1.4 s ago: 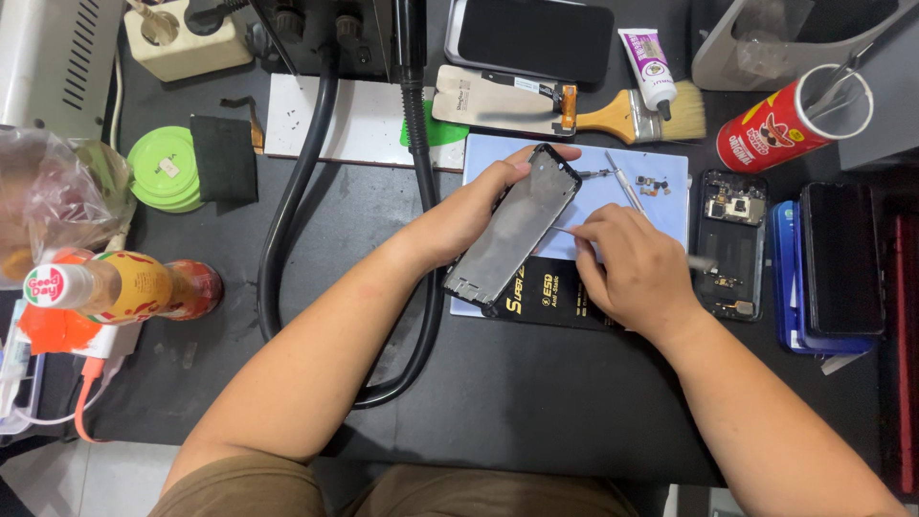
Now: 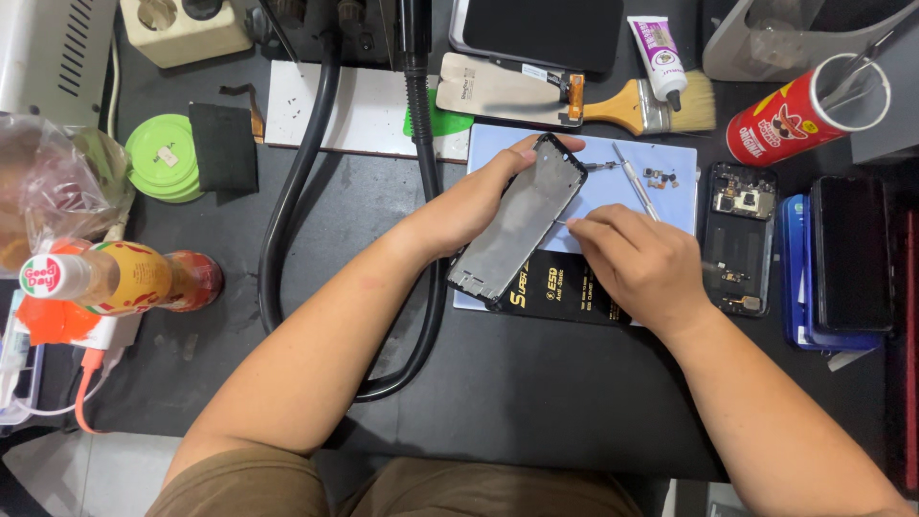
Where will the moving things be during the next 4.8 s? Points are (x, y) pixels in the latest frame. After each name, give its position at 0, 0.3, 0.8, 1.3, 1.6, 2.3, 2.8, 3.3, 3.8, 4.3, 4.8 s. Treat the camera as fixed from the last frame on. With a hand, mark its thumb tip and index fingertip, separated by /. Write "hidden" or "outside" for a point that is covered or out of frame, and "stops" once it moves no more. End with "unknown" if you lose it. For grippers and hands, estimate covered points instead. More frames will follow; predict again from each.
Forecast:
phone chassis with grey metal plate and battery: (517, 221) (518, 220) (501, 173) (496, 142) (501, 149) (517, 157) (602, 248) (581, 315) (558, 312) (568, 297) (543, 343)
long metal tweezers: (610, 233) (616, 233) (611, 233) (605, 238) (604, 245) (611, 245) (692, 256) (689, 258) (685, 261) (682, 263) (609, 208)
left hand: (531, 148)/(581, 148) (528, 149)/(580, 148) (466, 98)/(551, 107) (437, 88)/(546, 88) (442, 92)/(551, 98) (460, 103)/(565, 112) (603, 297)/(606, 197) (565, 347)/(583, 272) (546, 359)/(569, 288) (557, 334)/(567, 266) (598, 298)/(580, 181)
right hand: (581, 235)/(576, 225) (582, 233)/(574, 215) (595, 226)/(584, 215) (592, 238)/(585, 226) (575, 237)/(581, 229) (583, 235)/(590, 229) (692, 260)/(712, 257) (709, 229)/(716, 222) (705, 228)/(713, 216) (669, 270)/(686, 262) (699, 230)/(717, 231)

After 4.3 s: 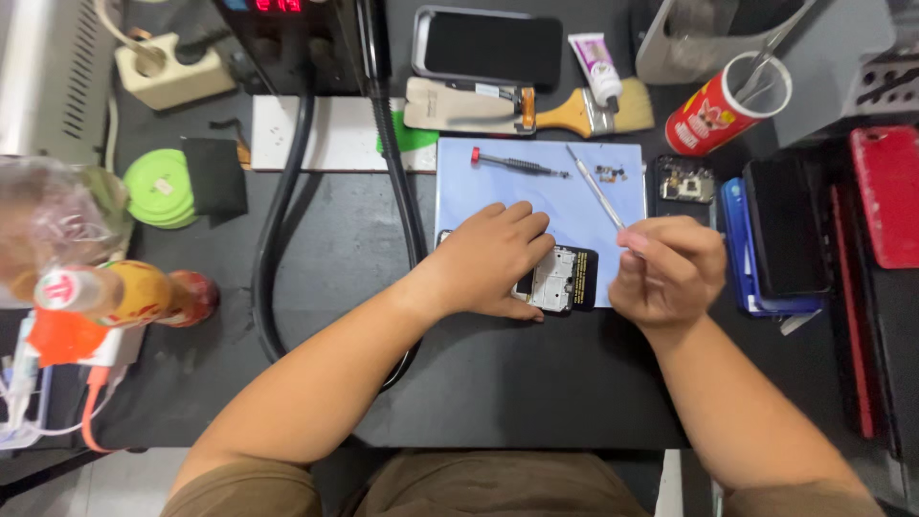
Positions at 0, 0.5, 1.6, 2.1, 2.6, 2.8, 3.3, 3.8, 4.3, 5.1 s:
phone chassis with grey metal plate and battery: (534, 277) (502, 302) stops
long metal tweezers: (632, 237) (566, 193) (485, 187) (487, 186) (481, 185) (479, 191) (486, 182) stops
left hand: (533, 318)/(537, 253) (559, 274)/(535, 169) (484, 166)/(512, 174) (487, 177)/(516, 183) (468, 155)/(499, 178) (463, 156)/(490, 177) (491, 180)/(506, 181) (491, 173)/(499, 185) (493, 174)/(495, 186) (489, 177)/(505, 188)
right hand: (622, 245)/(635, 236) (647, 207)/(663, 207) (556, 235)/(560, 239) (563, 230)/(567, 236) (567, 235)/(573, 243) (563, 238)/(569, 250) (566, 242)/(569, 248) (570, 245)/(577, 253) (563, 239)/(568, 242) (568, 231)/(577, 240)

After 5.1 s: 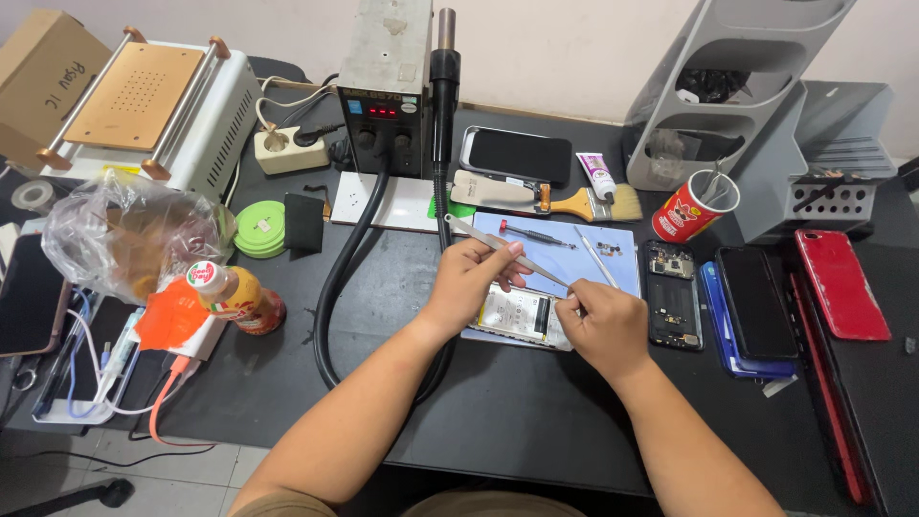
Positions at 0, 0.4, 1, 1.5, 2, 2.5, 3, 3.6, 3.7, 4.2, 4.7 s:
long metal tweezers: (510, 254) (507, 253) (511, 260) (512, 262) (509, 259) (514, 266) (509, 268) (458, 242) (465, 239) (493, 237) (534, 282)
left hand: (514, 247)/(523, 259) (511, 248)/(521, 257) (524, 273)/(530, 257) (525, 263)/(532, 260) (519, 253)/(527, 254) (526, 264)/(533, 264) (529, 265)/(522, 272) (474, 227)/(469, 243) (487, 230)/(482, 236) (505, 243)/(502, 231) (533, 291)/(546, 286)
right hand: (569, 292)/(576, 301) (570, 292)/(575, 300) (573, 299)/(569, 312) (575, 295)/(571, 304) (573, 298)/(579, 305) (576, 298)/(572, 307) (570, 298)/(571, 302) (583, 286)/(579, 292) (571, 292)/(570, 294) (558, 277)/(555, 281) (566, 274)/(599, 239)

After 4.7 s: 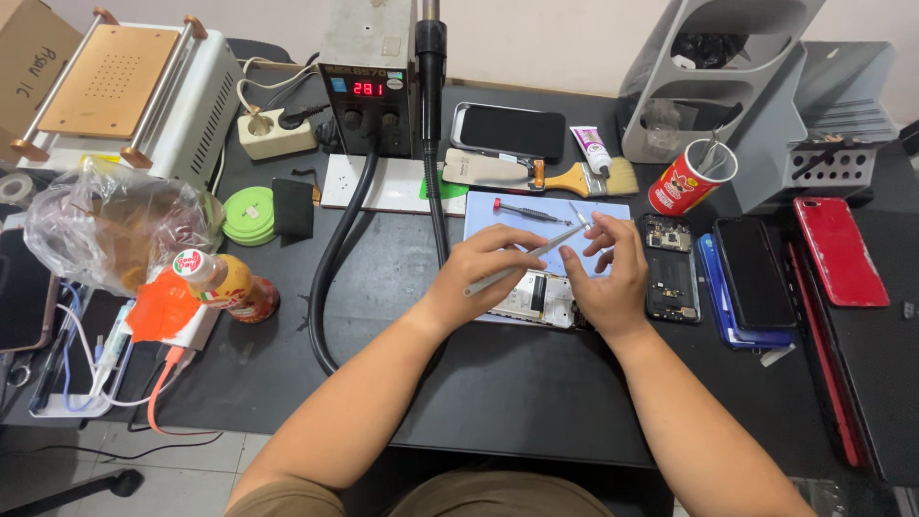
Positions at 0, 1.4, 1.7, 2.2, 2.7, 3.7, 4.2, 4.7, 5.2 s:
phone chassis with grey metal plate and battery: (526, 297) (526, 297) (526, 297) (526, 297) (526, 297) (526, 297) (531, 295) (530, 240) (445, 173)
long metal tweezers: (527, 260) (517, 238) (510, 230) (504, 224) (517, 237) (528, 256) (625, 204) (674, 215) (683, 198)
left hand: (526, 269)/(539, 264) (515, 233)/(520, 232) (506, 226)/(513, 225) (509, 229)/(510, 219) (521, 247)/(525, 230) (547, 274)/(537, 245) (518, 333)/(531, 268) (523, 286)/(518, 230) (424, 181)/(471, 175)
right hand: (560, 251)/(593, 214) (584, 259)/(598, 259) (597, 256)/(609, 257) (579, 247)/(596, 234) (578, 248)/(590, 246) (553, 259)/(548, 245) (618, 230)/(616, 219) (665, 226)/(665, 213) (652, 228)/(647, 222)

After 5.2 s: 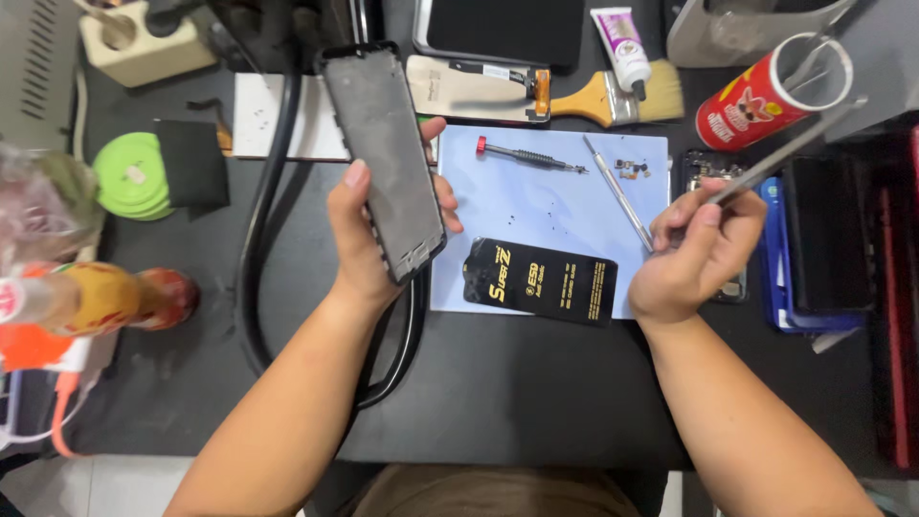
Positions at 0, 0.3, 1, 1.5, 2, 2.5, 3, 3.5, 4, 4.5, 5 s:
phone chassis with grey metal plate and battery: (383, 161) (375, 140) (401, 185) (432, 183) (421, 193) (418, 197) stops
long metal tweezers: (768, 165) (751, 183) (635, 181) (624, 204) (679, 196) (689, 202) (659, 197) (690, 189) (633, 270) (558, 278) (545, 278)
left hand: (355, 162)/(440, 125) (353, 159)/(438, 128) (382, 196)/(454, 149) (384, 170)/(475, 152) (362, 166)/(470, 150) (354, 168)/(466, 155) (343, 168)/(459, 153) (347, 166)/(460, 152) (345, 166)/(460, 154) (350, 168)/(465, 157) (351, 170)/(468, 159)
right hand: (709, 207)/(702, 196) (699, 212)/(699, 197) (626, 219)/(621, 208) (617, 224)/(621, 217) (658, 230)/(651, 223) (674, 249)/(655, 240) (635, 218)/(659, 197) (703, 227)/(747, 235) (624, 271)/(630, 266) (551, 275)/(545, 275) (552, 281)/(536, 263)

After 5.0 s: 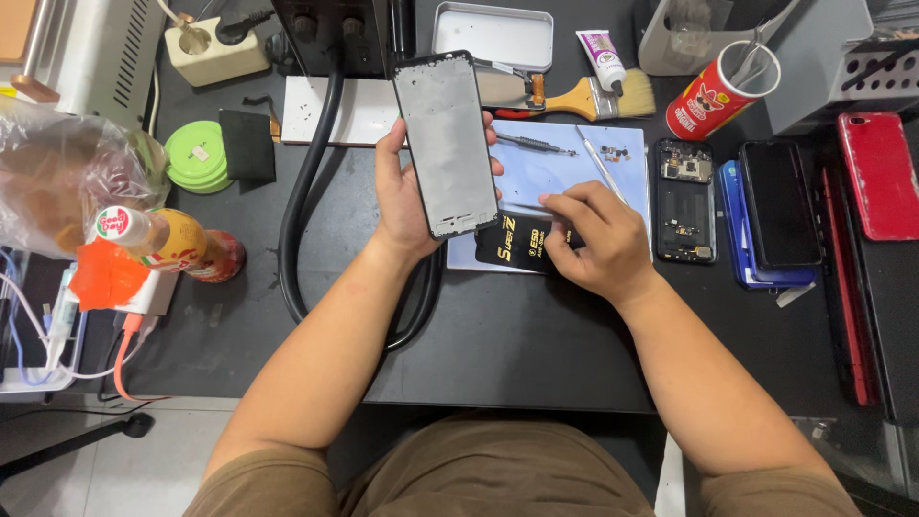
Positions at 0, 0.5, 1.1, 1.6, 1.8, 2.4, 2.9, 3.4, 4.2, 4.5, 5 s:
phone chassis with grey metal plate and battery: (447, 145) (449, 144) (470, 161) (464, 154) (460, 153) (480, 224) (476, 247) (478, 249) stops
long metal tweezers: (553, 213) (539, 221) (539, 273) (545, 288) (547, 271) (615, 211) (547, 233) (542, 234) (541, 241) stops
left hand: (396, 119)/(488, 114) (398, 118)/(490, 113) (423, 126)/(509, 133) (416, 126)/(507, 128) (413, 134)/(501, 130) (509, 264)/(476, 185) (509, 282)/(468, 224) (513, 283)/(468, 229) stops
right hand: (558, 219)/(545, 196) (552, 225)/(533, 213) (513, 246)/(504, 237) (518, 249)/(528, 244) (516, 246)/(531, 217) (602, 207)/(605, 199) (552, 250)/(544, 232) (551, 257)/(538, 233) (551, 266)/(536, 239) (553, 270)/(535, 242) (547, 268)/(528, 237)

